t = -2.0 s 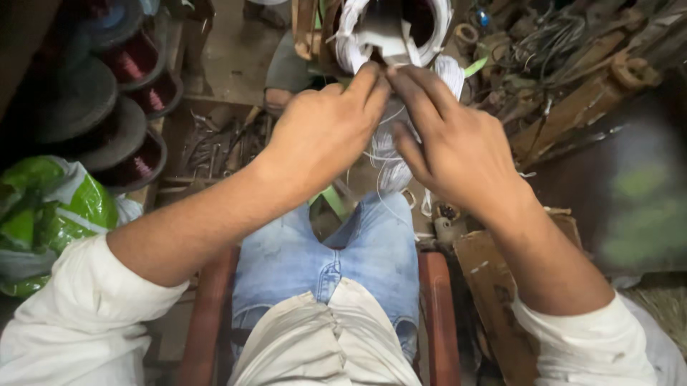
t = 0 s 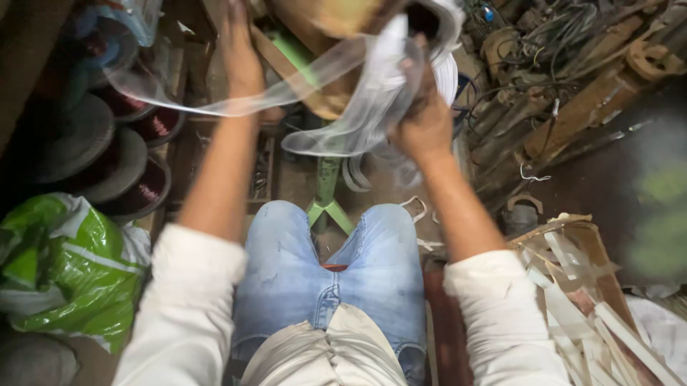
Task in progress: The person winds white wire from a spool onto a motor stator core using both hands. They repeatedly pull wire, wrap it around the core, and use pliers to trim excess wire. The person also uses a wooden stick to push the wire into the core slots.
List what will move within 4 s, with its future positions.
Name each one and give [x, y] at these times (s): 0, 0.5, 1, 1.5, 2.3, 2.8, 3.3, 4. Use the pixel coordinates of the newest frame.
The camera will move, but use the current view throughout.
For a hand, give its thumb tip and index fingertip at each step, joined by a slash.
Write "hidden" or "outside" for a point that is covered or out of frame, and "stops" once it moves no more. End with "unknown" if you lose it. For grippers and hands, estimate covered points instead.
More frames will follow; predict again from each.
motor stator with white windings: [349, 43] [353, 47] [361, 34] [364, 49] [367, 56] [363, 51] [352, 51] [377, 48]
coil of white wire: [370, 102] [425, 120] stops
right hand: [398, 102]/[411, 62] [515, 109]/[524, 95] [346, 107]/[354, 58] [353, 98]/[367, 73] [366, 148]/[375, 86] [456, 217]/[458, 202] [458, 109]/[475, 54] [398, 156]/[370, 90]

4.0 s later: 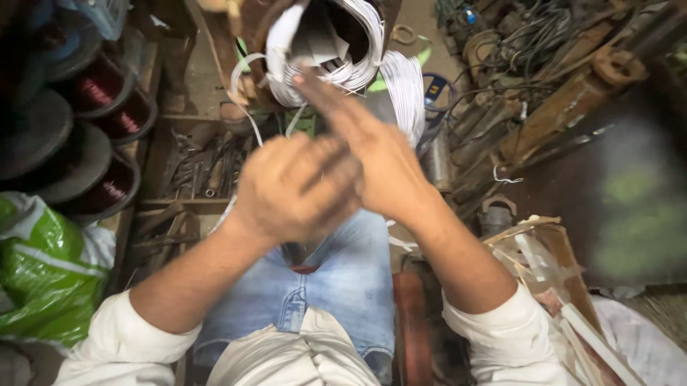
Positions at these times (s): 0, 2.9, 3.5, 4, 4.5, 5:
motor stator with white windings: [320, 45] [302, 48] [302, 48] [317, 46] stops
thin wooden stick: hidden [345, 241] [440, 239] [342, 92] [325, 88] [332, 99]
thin wooden stick: hidden hidden [294, 216] [359, 104] [358, 87] [361, 94]
right hand: [351, 157]/[314, 89] [352, 277]/[355, 265] [475, 277]/[488, 264] [386, 145]/[385, 151] [367, 122]/[366, 125] [370, 162]/[359, 151]

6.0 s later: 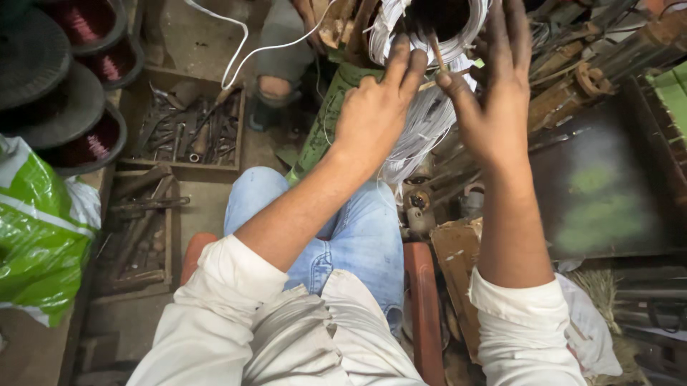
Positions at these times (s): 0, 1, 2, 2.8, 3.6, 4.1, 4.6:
motor stator with white windings: [424, 24] [416, 37] [424, 16] [417, 23] [405, 28] [437, 24] [437, 24]
thin wooden stick: [438, 54] hidden [440, 39] stops
thin wooden stick: [427, 86] [422, 97] [447, 101] [400, 44] stops
left hand: [391, 96]/[414, 49] [395, 93]/[412, 49] [394, 120]/[419, 71] [389, 135]/[387, 114] [75, 53]/[52, 22] unknown
right hand: [441, 80]/[496, 9] [434, 29]/[491, 13] [439, 134]/[465, 131] [387, 67]/[403, 45] [403, 91]/[410, 61] [398, 222]/[411, 201] [388, 277]/[419, 249]

